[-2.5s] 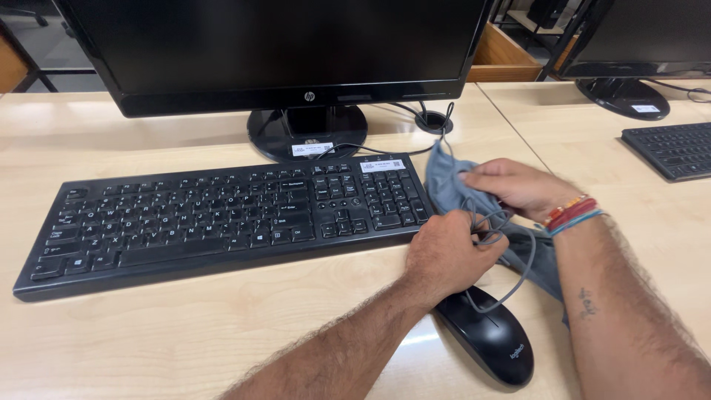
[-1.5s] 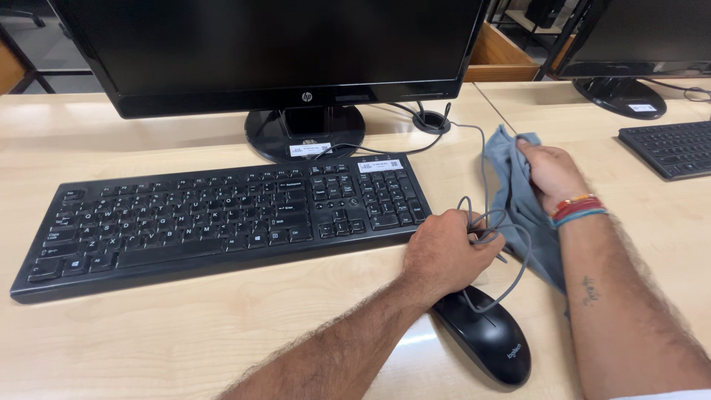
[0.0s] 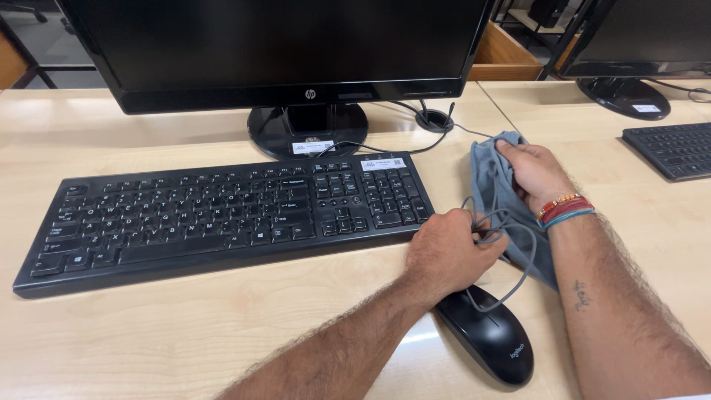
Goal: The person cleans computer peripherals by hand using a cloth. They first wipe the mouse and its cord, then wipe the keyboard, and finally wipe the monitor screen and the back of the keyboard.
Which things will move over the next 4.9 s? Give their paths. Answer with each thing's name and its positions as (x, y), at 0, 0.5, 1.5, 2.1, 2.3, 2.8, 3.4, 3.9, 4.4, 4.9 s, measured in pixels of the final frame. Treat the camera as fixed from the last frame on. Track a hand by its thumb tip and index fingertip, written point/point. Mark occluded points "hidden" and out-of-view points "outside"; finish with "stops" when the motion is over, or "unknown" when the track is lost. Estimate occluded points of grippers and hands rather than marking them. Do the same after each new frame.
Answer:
blue-grey cleaning cloth: (502, 200) (489, 201) (501, 197) (485, 205) (498, 194) (513, 195) (486, 204) (512, 194) (537, 185) (535, 183)
left hand: (505, 243)/(481, 241) (503, 240)/(485, 241) (507, 246)/(489, 243) (505, 240)/(482, 237) (505, 244)/(484, 241) (507, 245)/(489, 241) (501, 237)/(482, 241) (506, 229)/(488, 231) (515, 243)/(496, 199) (490, 242)/(507, 196)
right hand: (502, 143)/(495, 157) (485, 159)/(474, 178) (504, 144)/(495, 154) (468, 170)/(460, 184) (490, 146)/(482, 158) (522, 138)/(512, 147) (477, 172)/(470, 185) (513, 140)/(503, 152) (560, 138)/(549, 140) (559, 137)/(551, 138)

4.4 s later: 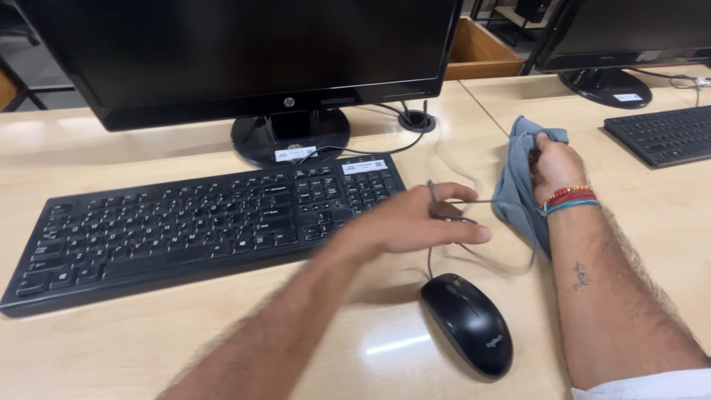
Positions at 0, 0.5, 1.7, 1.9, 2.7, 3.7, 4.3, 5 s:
blue-grey cleaning cloth: (521, 180) (518, 178) (511, 179) (510, 180) (565, 148) (476, 170) (475, 154) (508, 189)
black wired Logitech mouse: (468, 324) (468, 324) (468, 324) (468, 324) (468, 324) (446, 318) (437, 292) (437, 293)
left hand: (486, 239)/(472, 197) (464, 239)/(480, 193) (461, 194)/(422, 189) (449, 196)/(424, 177) (525, 271)/(503, 254) (458, 378)/(479, 319) (476, 334)/(477, 317) (477, 334)/(480, 321)
right hand: (539, 133)/(529, 136) (537, 132)/(530, 133) (531, 128)/(523, 130) (531, 129)/(521, 129) (595, 116)/(587, 109) (481, 147)/(489, 148) (447, 155)/(462, 134) (516, 203)/(535, 199)

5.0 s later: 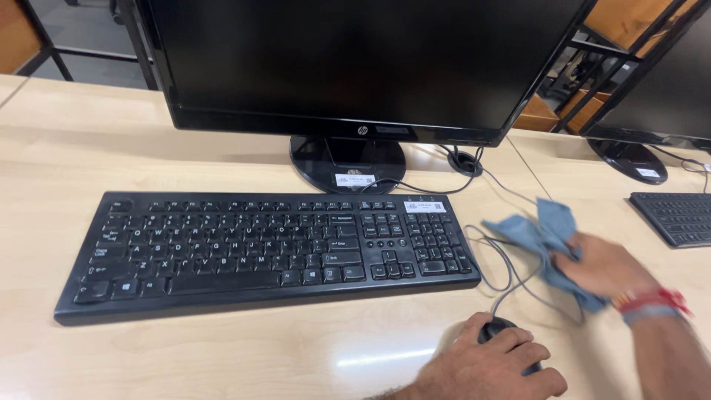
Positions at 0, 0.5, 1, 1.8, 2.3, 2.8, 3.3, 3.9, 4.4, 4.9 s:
blue-grey cleaning cloth: (547, 244) (558, 140) (542, 314) (389, 206) (343, 211) (310, 210) (333, 200) (353, 193) (399, 193) (410, 189)
black wired Logitech mouse: (511, 353) (508, 339) (517, 367) (539, 394) outside stops
left hand: outside/(545, 386) (535, 380)/(546, 366) outside (339, 330)/(329, 315) (153, 186)/(157, 171) (125, 176)/(140, 175) (136, 179)/(142, 180) (144, 184)/(149, 182) stops
right hand: (556, 261)/(570, 258) (580, 135)/(585, 131) (570, 325)/(575, 309) (411, 189)/(421, 165) (326, 245)/(345, 222) (331, 212)/(334, 179) (347, 211)/(362, 189) (362, 211)/(367, 195) (423, 206)/(433, 195) (436, 200)/(439, 196)

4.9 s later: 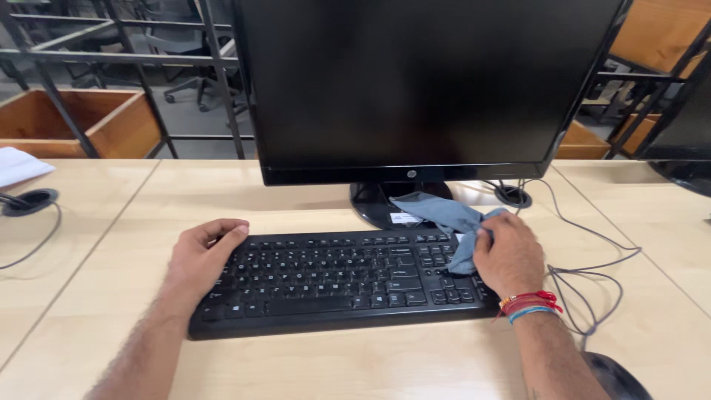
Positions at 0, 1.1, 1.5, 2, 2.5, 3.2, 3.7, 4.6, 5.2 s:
blue-grey cleaning cloth: (455, 222) (414, 239) (442, 240) (399, 256) (403, 247) (418, 244) (382, 266) (412, 248) (381, 261)
right hand: (481, 230)/(484, 227) (426, 241)/(450, 249) (449, 237)/(456, 226) (417, 254)/(416, 227) (427, 253)/(427, 232) (443, 247)/(443, 228) (409, 263)/(403, 240) (441, 249)/(440, 232) (404, 255)/(401, 234)

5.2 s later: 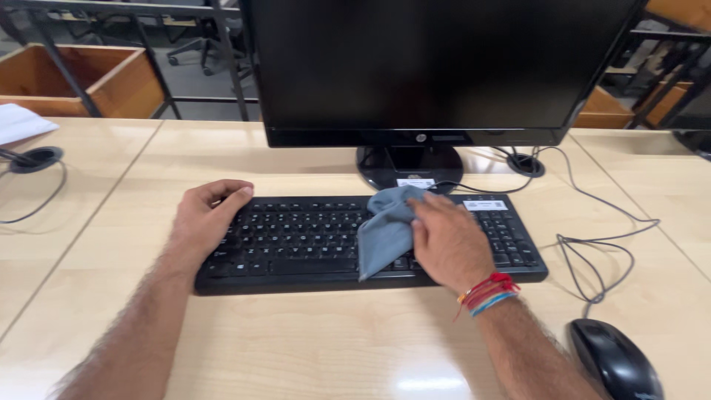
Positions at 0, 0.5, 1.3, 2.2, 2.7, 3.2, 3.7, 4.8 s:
blue-grey cleaning cloth: (391, 227) (407, 216) (386, 224) (362, 236) (400, 218) (352, 243) (412, 215) (406, 210)
left hand: (249, 191)/(250, 189) (252, 191)/(253, 189) (253, 192)/(253, 189) (255, 193)/(253, 190) (260, 200)/(256, 192) (257, 199)/(255, 192) (258, 200)/(255, 193) (281, 207)/(280, 201)
right hand: (415, 220)/(412, 200) (431, 212)/(434, 204) (415, 222)/(414, 214) (377, 241)/(380, 219) (422, 219)/(423, 209) (372, 246)/(374, 222) (437, 215)/(437, 203) (425, 203)/(429, 199)

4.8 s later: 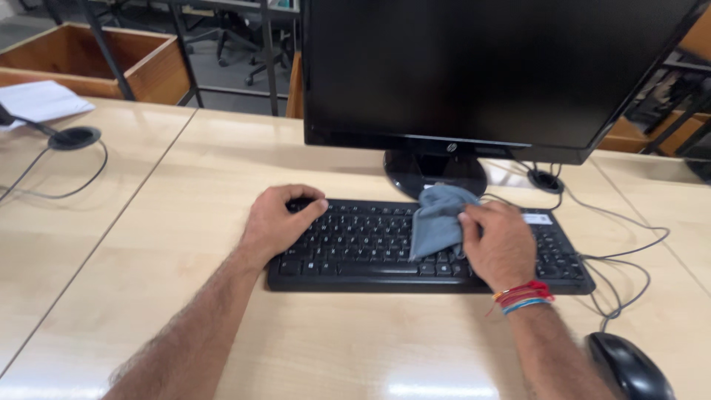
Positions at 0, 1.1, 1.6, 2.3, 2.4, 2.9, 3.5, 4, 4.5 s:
blue-grey cleaning cloth: (442, 218) outside outside outside outside outside outside (372, 77) (538, 115)
right hand: (462, 213)/(465, 209) outside outside outside outside outside (386, 10)/outside (425, 147)/(420, 106) (559, 93)/(577, 72)

